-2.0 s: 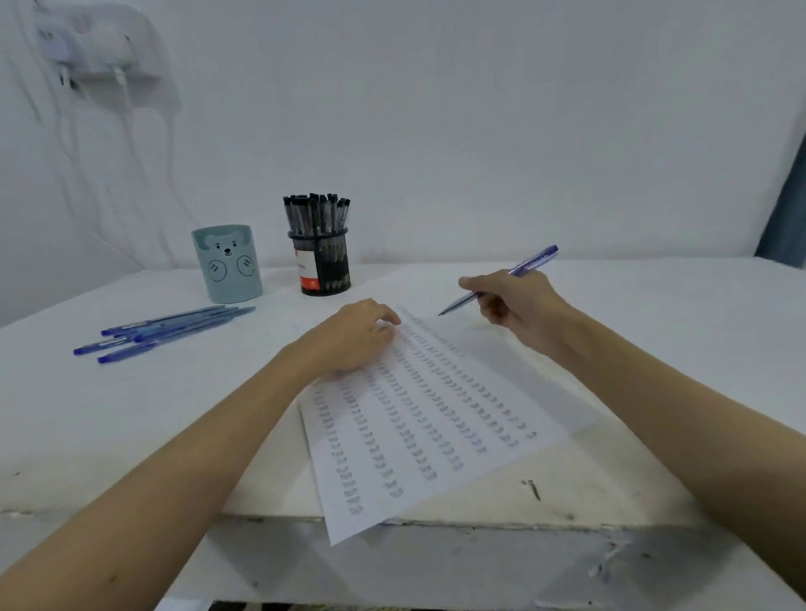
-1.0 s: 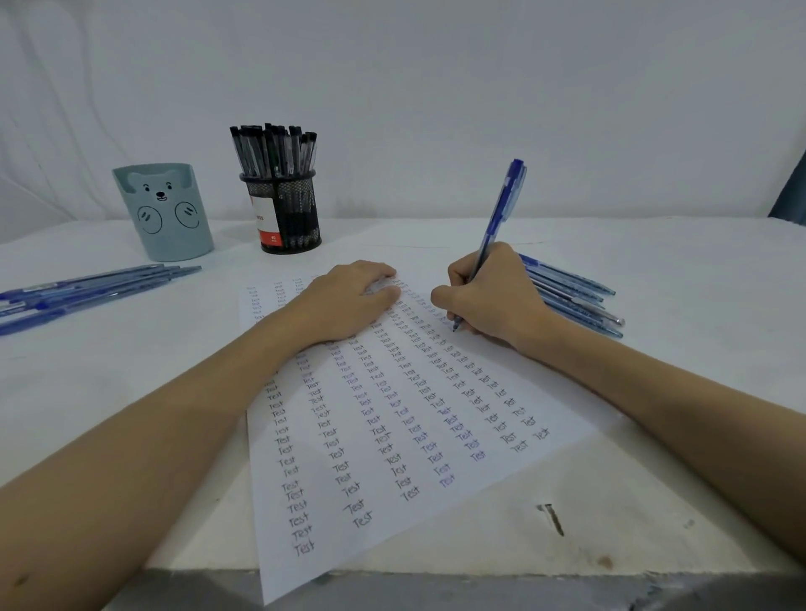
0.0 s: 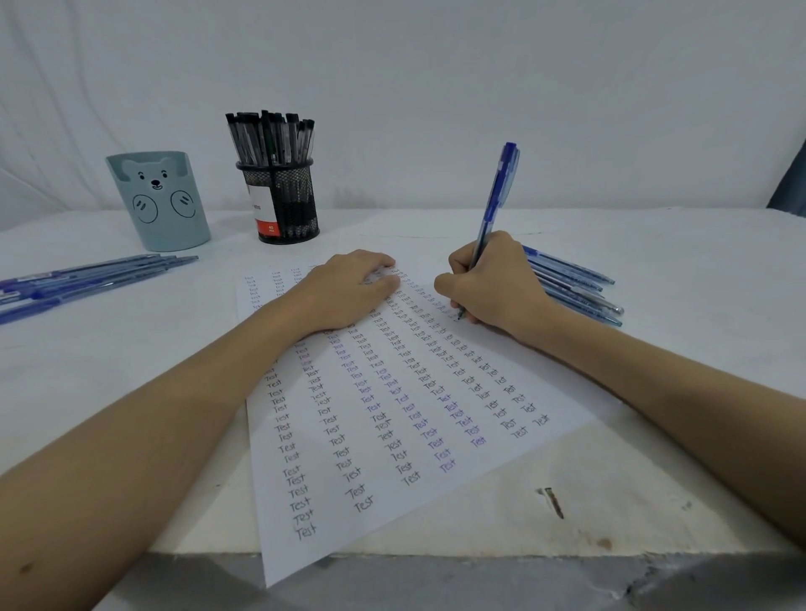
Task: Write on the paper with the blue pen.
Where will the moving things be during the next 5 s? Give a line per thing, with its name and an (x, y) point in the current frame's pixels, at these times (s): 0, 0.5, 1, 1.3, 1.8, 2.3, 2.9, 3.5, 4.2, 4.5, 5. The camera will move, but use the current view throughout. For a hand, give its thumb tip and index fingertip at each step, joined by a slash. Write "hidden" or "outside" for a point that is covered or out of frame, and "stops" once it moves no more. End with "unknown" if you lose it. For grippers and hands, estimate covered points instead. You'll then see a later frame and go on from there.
blue ballpoint pen: (487, 229) (490, 228) (493, 239) (493, 240) (507, 236) (519, 248) hidden hidden hidden hidden hidden
blue ballpoint pen: (81, 294) (81, 294) (81, 294) (81, 294) (81, 294) (81, 294) (81, 294) (75, 295) (238, 166) (425, 190) (481, 239)
left hand: (398, 274)/(398, 258) (398, 273)/(397, 258) (400, 268)/(392, 259) (402, 292)/(390, 269) (403, 293)/(392, 269) (401, 293)/(391, 269) (295, 278)/(296, 260) outside outside (240, 310)/(249, 303) (393, 288)/(404, 281)
right hand: (451, 282)/(481, 288) (453, 283)/(478, 282) (450, 237)/(477, 247) (476, 212)/(453, 231) (473, 214)/(459, 219) (516, 248)/(511, 245) (430, 190)/(426, 191) (60, 286)/(35, 290) (108, 67)/(178, 159) (429, 78)/(437, 147) (484, 176)/(438, 258)

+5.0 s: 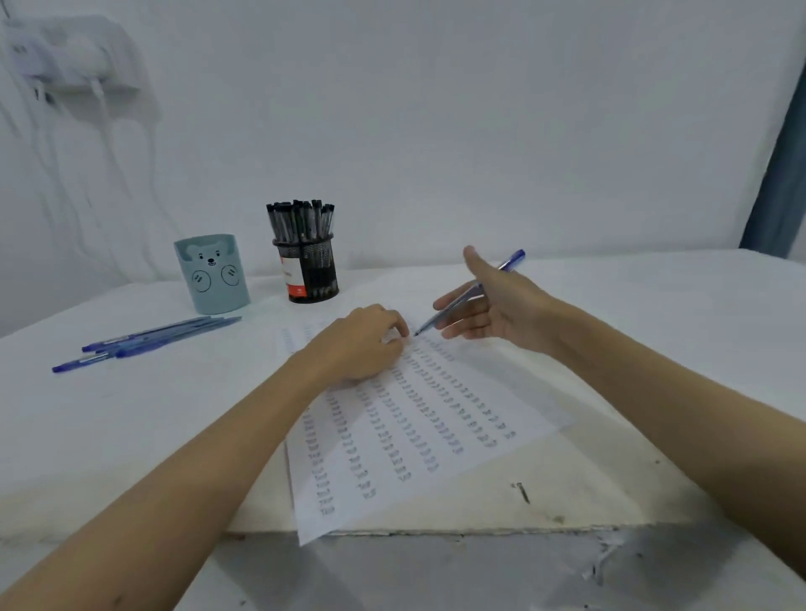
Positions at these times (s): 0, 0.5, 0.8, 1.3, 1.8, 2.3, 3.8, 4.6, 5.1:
blue ballpoint pen: (470, 292) (500, 286) (483, 289) (480, 289) (482, 286) (482, 287) (485, 281) (540, 308) hidden
left hand: (402, 335)/(410, 329) (410, 331)/(413, 322) (411, 333)/(413, 321) (410, 333)/(412, 322) (411, 334)/(414, 323) (411, 334)/(414, 323) (412, 334)/(414, 323) (411, 333)/(414, 322) (388, 315)/(392, 303)
right hand: (466, 246)/(435, 309) (446, 280)/(448, 318) (431, 314)/(466, 325) (456, 323)/(472, 319) (460, 324)/(472, 320) (461, 323)/(475, 320) (464, 264)/(463, 282) (545, 304)/(545, 305) (529, 276)/(521, 280)

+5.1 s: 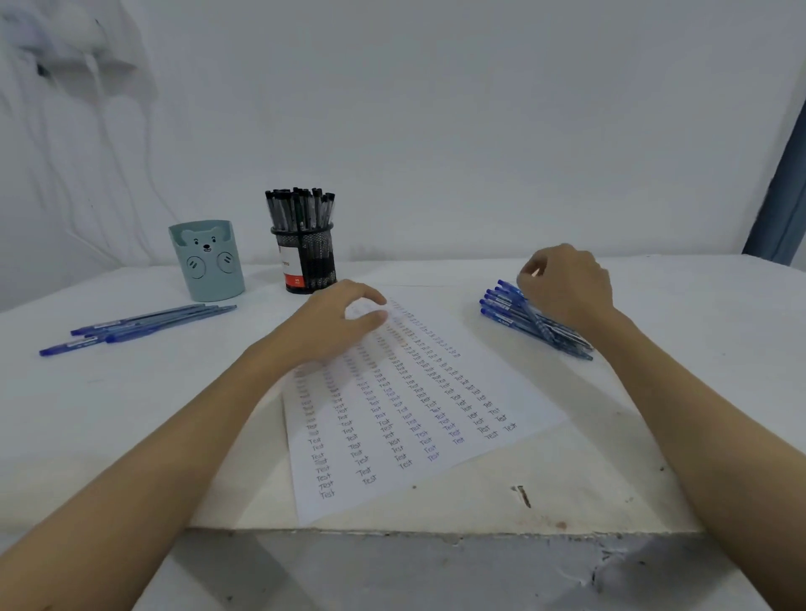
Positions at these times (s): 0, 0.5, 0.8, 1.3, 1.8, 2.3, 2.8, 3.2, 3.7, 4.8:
blue ballpoint pen: (171, 324) (171, 324) (158, 324) (175, 285) (410, 265) (488, 283) (490, 284) (485, 286) (489, 284) (499, 278)
left hand: (386, 309)/(390, 297) (118, 366)/(128, 351) (96, 367)/(106, 359) (94, 368)/(107, 357) (287, 350)/(299, 347) (395, 323)/(403, 313) stops
right hand: (531, 274)/(524, 278) (209, 297)/(206, 297) (162, 322)/(154, 319) (174, 287)/(168, 284) (403, 188)/(414, 236) (472, 246)/(446, 303) (451, 313)/(467, 325) (456, 325)/(472, 325) (459, 323)/(473, 327) (463, 313)/(472, 323)

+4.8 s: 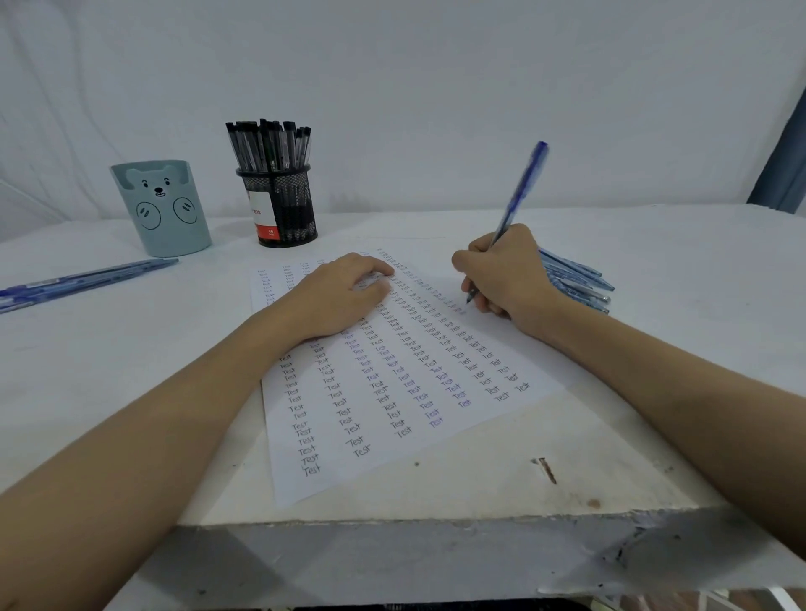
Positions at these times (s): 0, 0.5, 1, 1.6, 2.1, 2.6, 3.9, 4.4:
blue ballpoint pen: (508, 222) (508, 239) (521, 212) (529, 270) hidden hidden hidden hidden
blue ballpoint pen: hidden hidden hidden hidden (38, 293) (19, 291) (448, 191) (523, 214)
left hand: (389, 277)/(397, 268) (389, 278)/(397, 268) (389, 278)/(397, 268) (389, 277)/(397, 266) (321, 278)/(331, 271) outside (304, 288)/(321, 287) (413, 277)/(417, 263)
right hand: (464, 264)/(476, 275) (489, 199)/(476, 230) (498, 183)/(482, 200) (505, 255)/(523, 259) (432, 201)/(432, 217) (75, 287)/(68, 284) (435, 124)/(400, 163) (462, 221)/(472, 263)

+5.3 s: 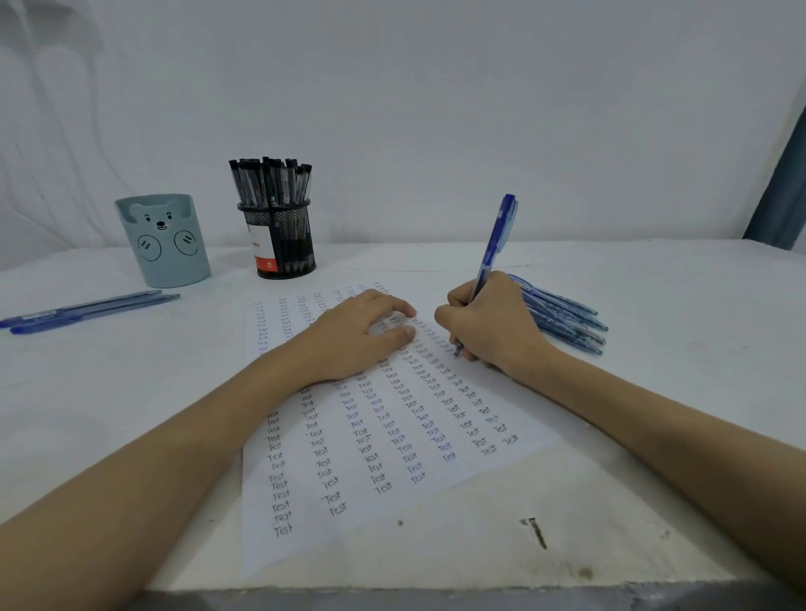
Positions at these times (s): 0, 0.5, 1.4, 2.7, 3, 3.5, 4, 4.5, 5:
blue ballpoint pen: (485, 273) (486, 273) (514, 266) (535, 298) (536, 306) (489, 329) stops
blue ballpoint pen: (97, 314) (97, 314) (97, 314) (97, 314) (97, 314) (97, 314) (95, 313) (95, 256) (403, 224)
left hand: (417, 324)/(421, 310) (417, 324)/(422, 311) (414, 324)/(421, 311) (415, 324)/(421, 311) (417, 323)/(421, 310) (283, 311)/(293, 307) (2, 367)/(22, 353) outside/(14, 357) (280, 334)/(292, 331)
right hand: (453, 314)/(472, 321) (454, 311)/(473, 319) (458, 294)/(470, 309) (536, 284)/(528, 288) (523, 285)/(518, 287) (348, 261)/(355, 271) (91, 307)/(83, 300) (89, 258)/(81, 261) (420, 122)/(423, 197)

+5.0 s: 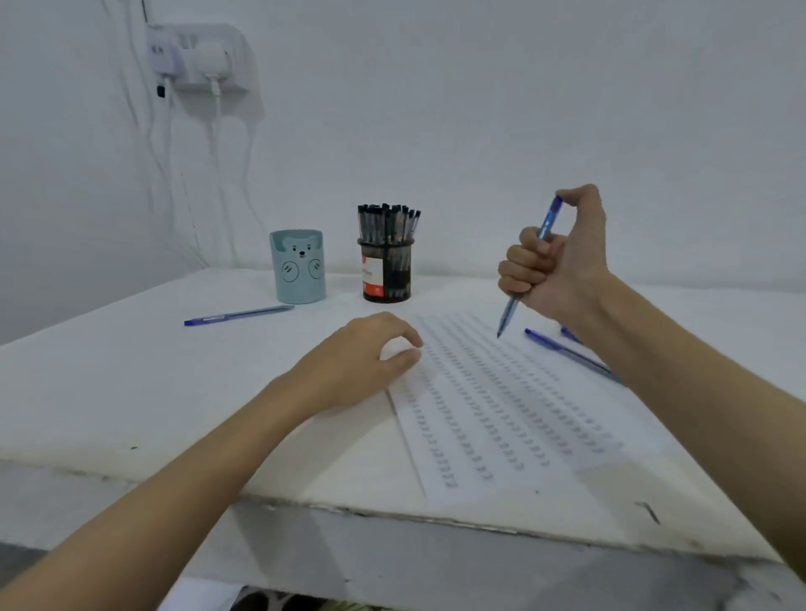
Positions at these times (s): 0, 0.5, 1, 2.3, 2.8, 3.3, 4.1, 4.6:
blue ballpoint pen: (529, 266) (588, 309) (595, 311) (595, 308) (594, 306) (609, 300) (629, 298) (632, 324)
left hand: (421, 345)/(425, 344) (498, 336)/(505, 337) (506, 341)/(510, 333) stops
right hand: (551, 191)/(552, 247) (564, 276)/(543, 325) (550, 342)/(581, 353) (558, 343)/(583, 350) (560, 343)/(585, 349) (554, 323)/(573, 340) (612, 290)/(603, 284) (648, 321)/(632, 317)

